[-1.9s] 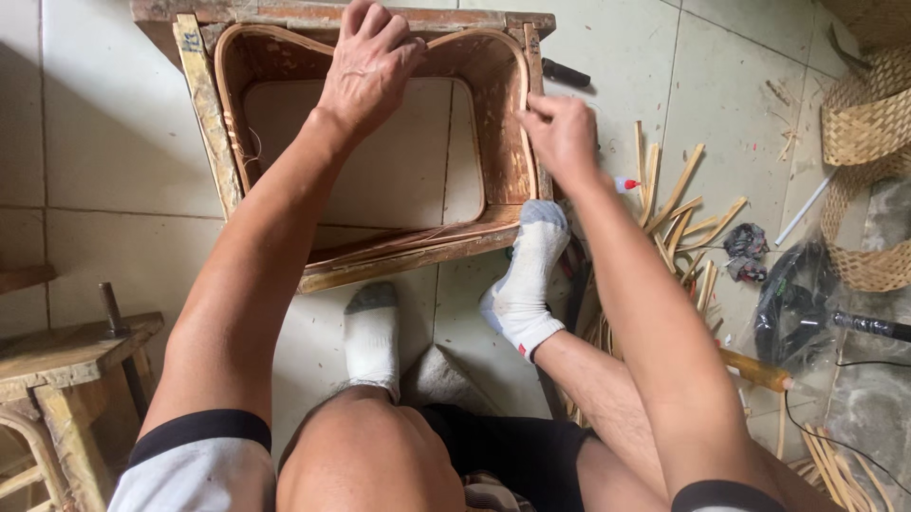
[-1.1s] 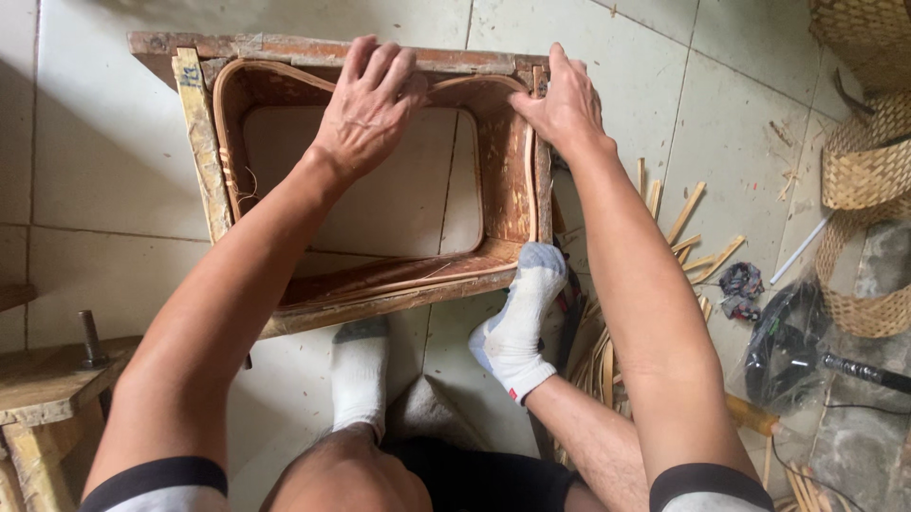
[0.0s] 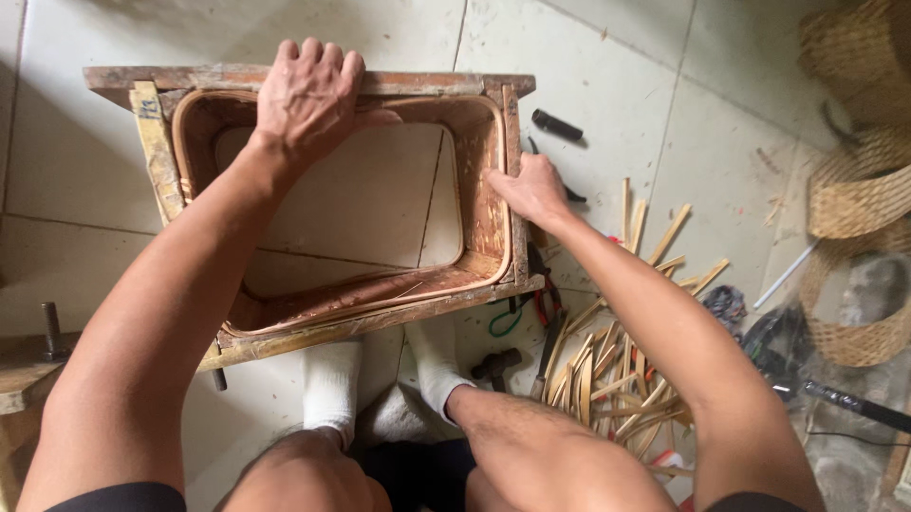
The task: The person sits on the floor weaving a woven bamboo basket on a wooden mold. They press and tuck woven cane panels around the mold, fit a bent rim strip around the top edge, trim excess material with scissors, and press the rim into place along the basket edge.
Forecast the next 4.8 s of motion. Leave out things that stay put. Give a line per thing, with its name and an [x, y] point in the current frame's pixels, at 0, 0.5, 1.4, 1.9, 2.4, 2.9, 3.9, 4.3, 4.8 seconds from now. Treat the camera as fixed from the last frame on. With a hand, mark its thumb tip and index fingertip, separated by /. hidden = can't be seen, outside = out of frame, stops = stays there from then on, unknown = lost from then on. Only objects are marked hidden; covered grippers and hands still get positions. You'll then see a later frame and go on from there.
rectangular wooden mold: [335, 206] [346, 197] [374, 186] [363, 174] [367, 175] [345, 171] [345, 171] [323, 188] [324, 181]
bent cane rim loop: [344, 206] [351, 197] [376, 190] [365, 178] [370, 181] [363, 173] [338, 192] [315, 193] [313, 188]
left hand: [394, 115]/[339, 68] [379, 111]/[335, 40] [343, 109]/[292, 63] [216, 96]/[116, 29] [208, 196]/[161, 165] [339, 307]/[315, 256] [335, 172]/[318, 107] [360, 109]/[308, 57] [445, 288]/[441, 276]
right hand: [486, 179]/[513, 179] [426, 325]/[417, 264] [350, 340]/[320, 283] [337, 240]/[329, 182] [331, 87]/[316, 52] [370, 286]/[352, 232] [481, 231]/[497, 187] [490, 250]/[514, 228] [488, 273]/[488, 275]

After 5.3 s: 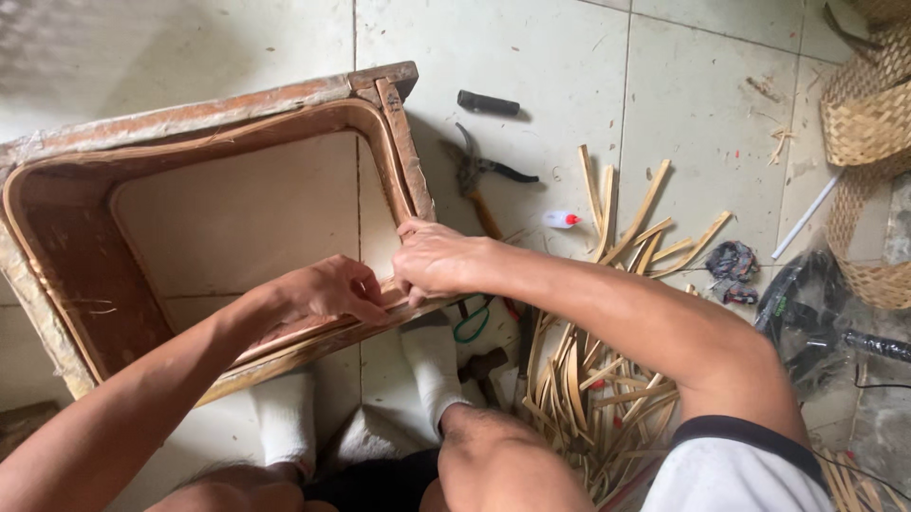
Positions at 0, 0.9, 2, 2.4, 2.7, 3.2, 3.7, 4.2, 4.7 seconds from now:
rectangular wooden mold: [206, 235] [243, 234] [251, 243] [255, 246] [265, 238] [297, 219] [265, 229] [278, 237] [262, 203]
bent cane rim loop: [211, 239] [252, 232] [253, 245] [255, 249] [265, 242] [285, 218] [231, 232] [248, 241] [257, 217]
left hand: [382, 321]/[374, 305] [307, 355]/[313, 321] [308, 131]/[244, 103] [309, 131]/[249, 104] [318, 127]/[258, 97] [309, 90]/[297, 69] [291, 84]/[266, 70] [194, 77]/[221, 51] [326, 121]/[288, 55]
right hand: [415, 308]/[416, 296] [385, 346]/[358, 294] [375, 251]/[389, 199] [383, 166]/[430, 136] [421, 183]/[428, 184] [216, 169]/[164, 113] [24, 174]/outside [124, 150]/[69, 77] [525, 297]/[547, 253]

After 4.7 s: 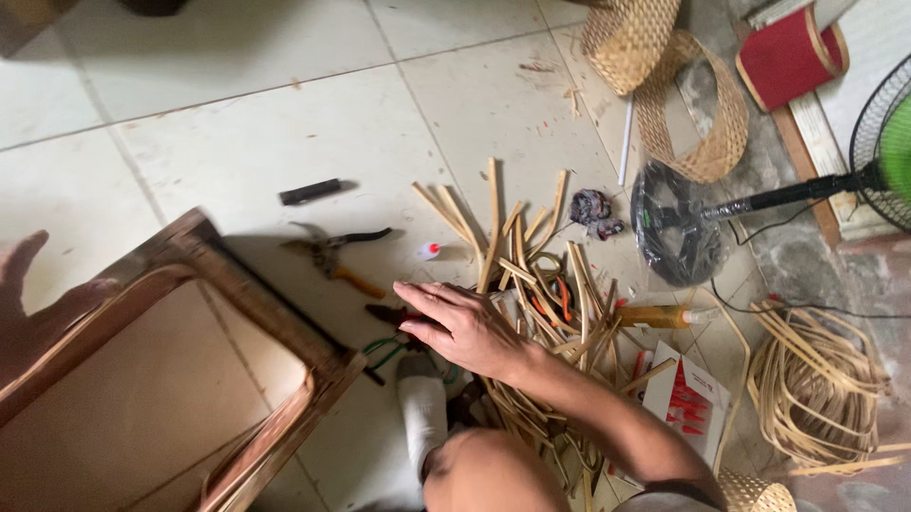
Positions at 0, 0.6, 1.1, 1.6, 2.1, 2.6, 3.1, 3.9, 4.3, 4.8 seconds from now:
rectangular wooden mold: [157, 391] [157, 391] [157, 391] [157, 391] [157, 391] [157, 391] [157, 391] [157, 391] [157, 391] [139, 368]
wide woven bamboo band: [629, 36] [629, 36] [629, 36] [633, 64] [631, 3] [528, 44] [166, 216] outside [220, 83] [224, 117]
left hand: [154, 274]/[91, 234] [410, 153]/[388, 123] [413, 156]/[400, 133] [414, 162]/[399, 136] [429, 141]/[404, 116] [326, 178]/[301, 150] outside [121, 346]/[72, 288] outside outside
right hand: [404, 327]/[397, 282] [513, 209]/[520, 182] [569, 103]/[588, 62] [596, 127]/[603, 133] [636, 84]/[640, 83] [383, 236]/[367, 179] [411, 95]/[422, 80] [92, 152]/[95, 122] outside outside

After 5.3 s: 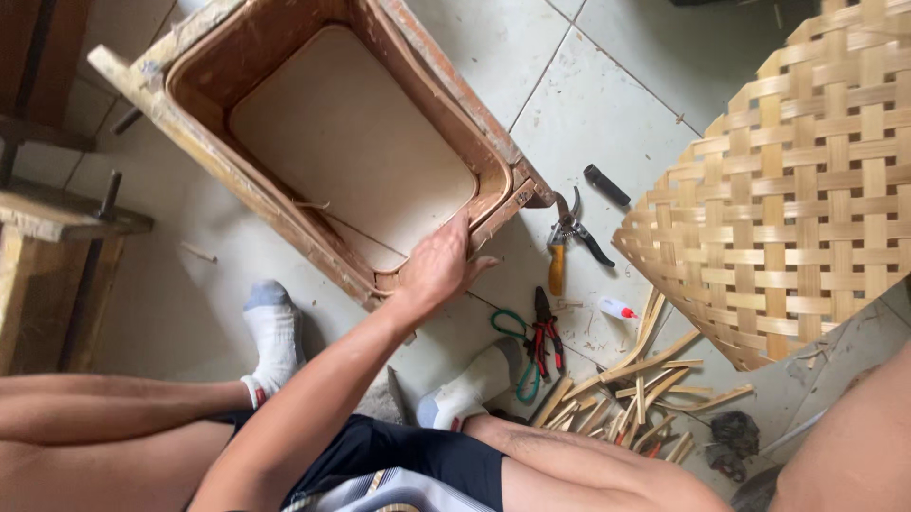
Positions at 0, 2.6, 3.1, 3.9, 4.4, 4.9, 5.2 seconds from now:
rectangular wooden mold: [342, 142] [381, 152] stops
wide woven bamboo band: [776, 199] [402, 165] [402, 177] [398, 168] [413, 163] [411, 164] [410, 181]
left hand: [476, 235]/[459, 211] [461, 42]/[465, 38] [451, 59]/[447, 58] [354, 311]/[378, 284] [350, 279]/[352, 260] [351, 285]/[347, 274] [353, 306]/[342, 307]
right hand: [888, 116]/[852, 96] [371, 193]/[384, 229] [379, 196]/[393, 217] [391, 168]/[402, 192] [415, 142]/[418, 163] [394, 144]/[410, 173] [435, 202]/[455, 207]

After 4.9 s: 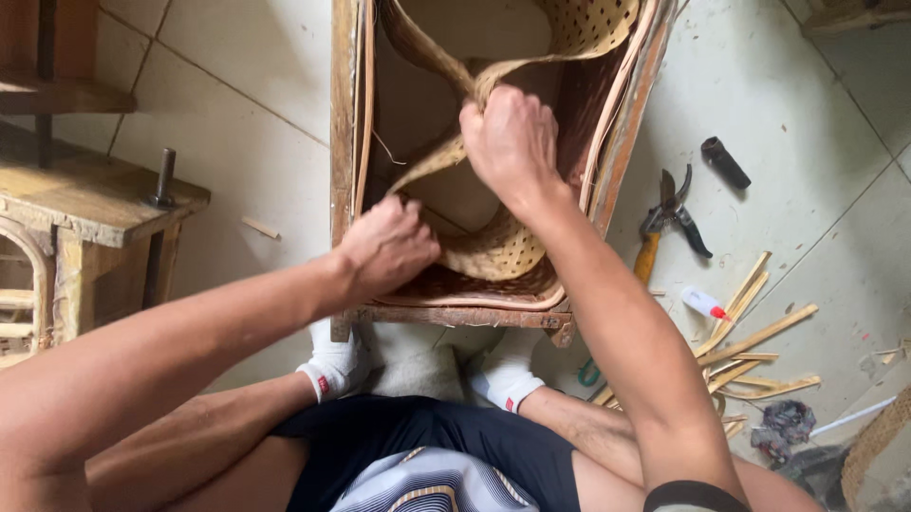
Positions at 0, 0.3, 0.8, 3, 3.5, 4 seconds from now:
wide woven bamboo band: [491, 128] [485, 145] [486, 149] [491, 126] [484, 124] [494, 127]
left hand: [413, 266]/[409, 253] [412, 284]/[401, 284] [409, 275]/[409, 276] unknown
right hand: [474, 102]/[489, 140] [517, 177]/[538, 182] [546, 163]/[552, 164] [397, 113]/[379, 107] [615, 14]/outside outside

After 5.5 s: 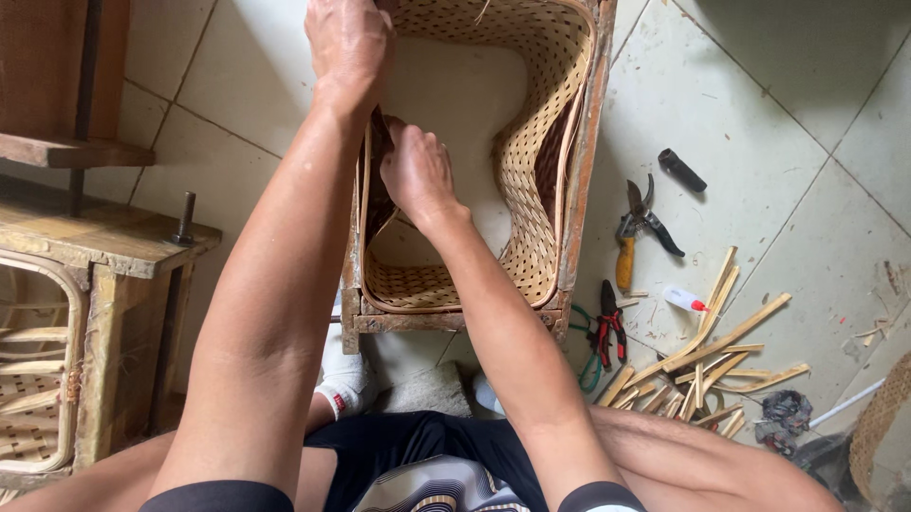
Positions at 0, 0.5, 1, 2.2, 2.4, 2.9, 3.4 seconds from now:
wide woven bamboo band: [477, 154] [480, 155] [470, 158] [480, 161] [481, 157] [466, 150] [451, 164]
right hand: [410, 154]/[387, 148] [401, 139]/[378, 131] [571, 72]/[642, 32] [575, 129]/[585, 127] [571, 121]/[585, 117] [409, 124]/[370, 162] [374, 131]/[344, 129]

